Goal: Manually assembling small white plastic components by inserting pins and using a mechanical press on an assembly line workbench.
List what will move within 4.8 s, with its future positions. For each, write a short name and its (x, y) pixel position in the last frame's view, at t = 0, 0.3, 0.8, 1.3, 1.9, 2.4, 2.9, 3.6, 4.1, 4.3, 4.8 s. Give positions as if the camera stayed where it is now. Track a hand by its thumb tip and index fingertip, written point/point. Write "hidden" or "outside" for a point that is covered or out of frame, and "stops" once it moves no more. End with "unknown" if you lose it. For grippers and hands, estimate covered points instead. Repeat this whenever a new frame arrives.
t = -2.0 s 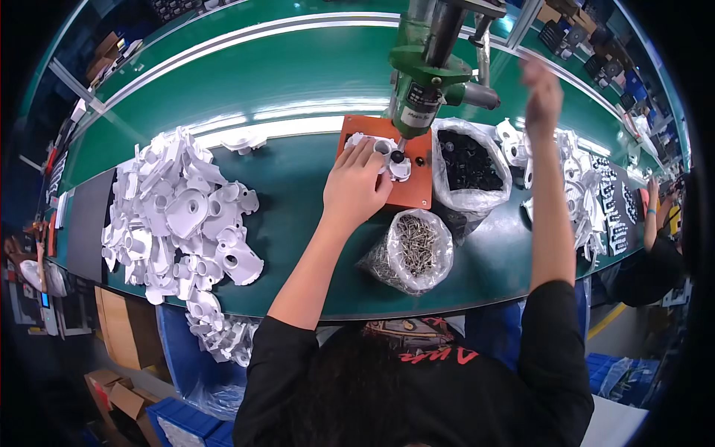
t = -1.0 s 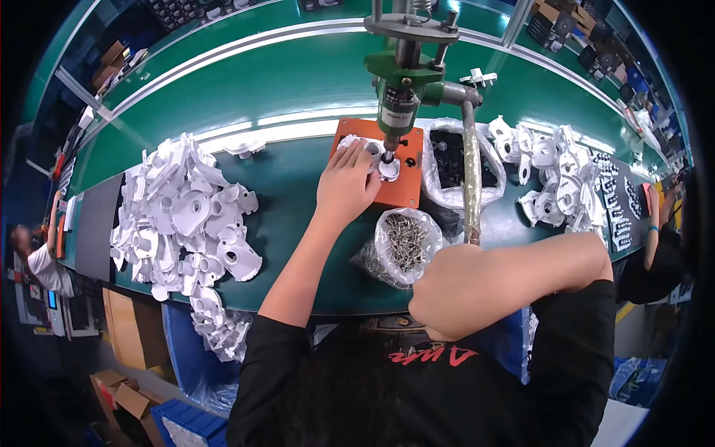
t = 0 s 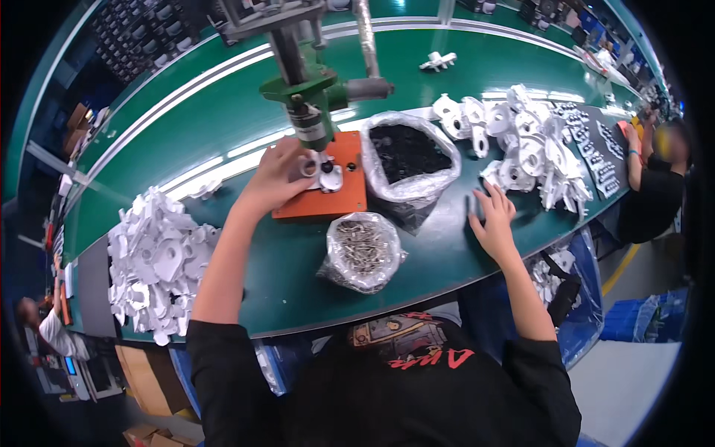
white plastic assembly with black cap: (313, 170) (283, 142) (277, 118) stops
white plastic housing with tube: (204, 190) (204, 190) (193, 180) (251, 152) (359, 246) (370, 262) (328, 207) (321, 168) (317, 163) stops
white plastic plate with prongs: (499, 177) (473, 207) (460, 212) (466, 213) (382, 254) (389, 271) (340, 224) (332, 177) stops
white plastic plate with prongs: (517, 174) (499, 194) (480, 171) stops
left hand: (312, 180)/(307, 148) (290, 150)/(277, 136) (214, 185)/(201, 172) (243, 141)/(243, 137) (341, 249)/(361, 251) (356, 257)/(369, 242) (320, 227)/(310, 215) (320, 188)/(313, 181) (316, 184)/(313, 175) (314, 183)/(311, 173) (307, 178)/(298, 175)
right hand: (476, 212)/(479, 188) (474, 218)/(478, 201) (456, 225)/(468, 201) (458, 225)/(473, 199) (373, 288)/(379, 223) (378, 295)/(380, 222) (395, 193)/(390, 175) (434, 163)/(434, 158) stops

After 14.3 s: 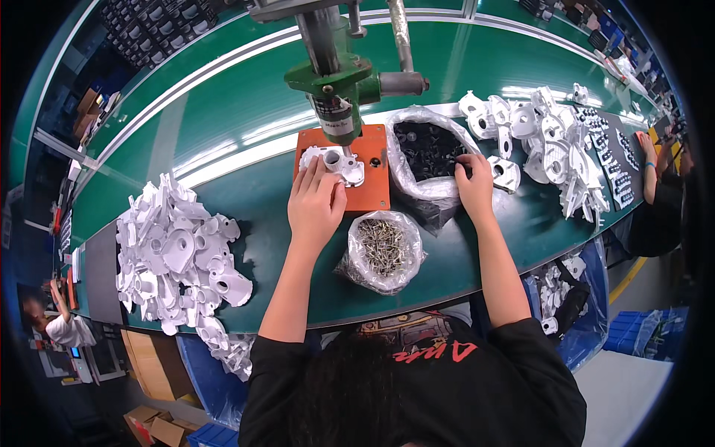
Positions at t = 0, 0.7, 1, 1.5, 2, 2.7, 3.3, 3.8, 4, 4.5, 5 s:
small black plastic cap: hidden hidden (459, 162) (374, 161) (355, 162) (342, 162) stops
small metal pin: hidden hidden hidden hidden hidden hidden hidden hidden hidden (398, 233) (364, 156)
right hand: (457, 166)/(458, 159) (457, 164)/(459, 159) (459, 161)/(462, 156) (382, 154)/(383, 152) (360, 157)/(363, 153) (404, 234)/(403, 228) (409, 244)/(406, 239) (411, 244)/(411, 241) (410, 243)/(412, 240) (408, 232)/(408, 229) (370, 150)/(371, 150)

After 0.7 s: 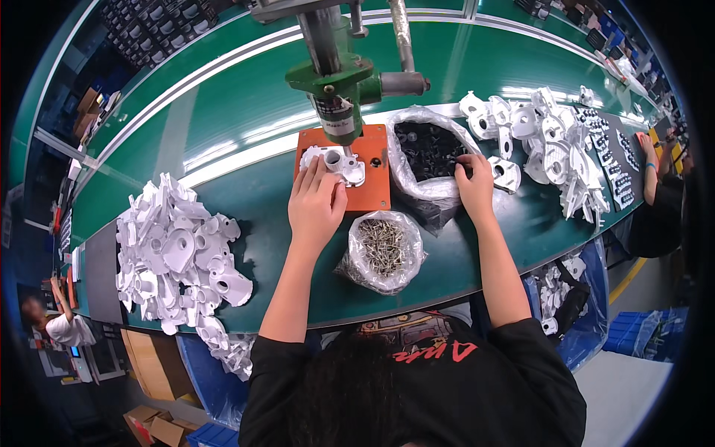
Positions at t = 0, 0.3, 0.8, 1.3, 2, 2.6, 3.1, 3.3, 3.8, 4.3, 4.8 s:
small black plastic cap: hidden (460, 163) (375, 161) (356, 162) (344, 163) stops
small metal pin: hidden hidden hidden hidden hidden hidden hidden hidden (399, 233) (365, 156) (364, 156)
right hand: (458, 165)/(460, 159) (460, 161)/(463, 156) (383, 154)/(384, 152) (361, 157)/(364, 153) (405, 235)/(404, 229) (410, 244)/(406, 240) (411, 244)/(412, 241) (411, 243)/(413, 240) (408, 233)/(409, 229) (371, 150)/(372, 151) (366, 152)/(358, 136)

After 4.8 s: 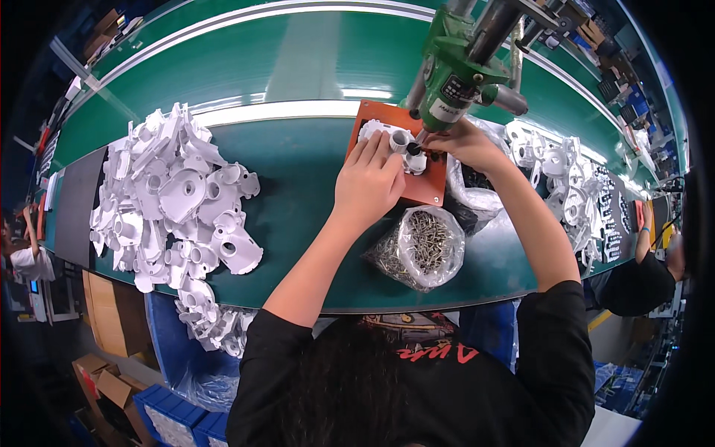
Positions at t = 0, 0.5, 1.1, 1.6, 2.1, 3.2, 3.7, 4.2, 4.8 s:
metal press lever: (516, 54) (516, 54) (516, 54) (502, 44) (617, 140) (520, 54) stops
white plastic housing with tube: (399, 144) (399, 143) (395, 146) (376, 147) (416, 140) (414, 148) (361, 90) (392, 35) (392, 35)
white plastic plate with prongs: (417, 168) (417, 166) (413, 168) (396, 169) (433, 165) (426, 170) (356, 110) (392, 41) (392, 41)
white plastic plate with prongs: (530, 203) (530, 203) (530, 203) (530, 203) (530, 203) (530, 203) (525, 208) (523, 214) (514, 235)
white plastic housing with tube: (182, 193) (182, 193) (182, 193) (182, 193) (182, 193) (182, 193) (182, 193) (188, 188) (236, 179)
right hand: (425, 145)/(419, 127) (416, 146)/(418, 142) (439, 139)/(436, 133) outside unknown

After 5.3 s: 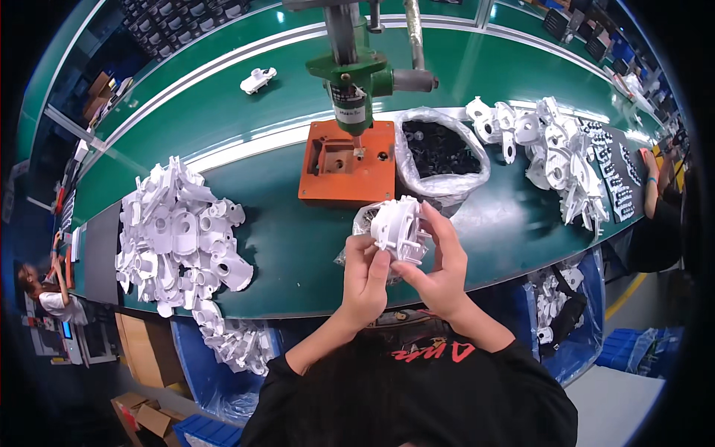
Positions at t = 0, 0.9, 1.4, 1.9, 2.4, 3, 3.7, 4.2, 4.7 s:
white plastic plate with prongs: (410, 232) (363, 161) (358, 168) (348, 168) stops
white plastic housing with tube: (390, 227) (350, 148) (342, 150) (329, 150) stops
small black plastic cap: hidden hidden (436, 156) (366, 153) (360, 155) stops
left hand: (381, 254)/(378, 235) (340, 169)/(337, 161) (346, 175)/(340, 168) stops
right hand: (390, 265)/(423, 202) (448, 173)/(453, 169) (441, 160)/(438, 150) (370, 159)/(370, 152) (370, 158)/(369, 149) (399, 238)/(392, 226) (395, 242)/(394, 234) stops

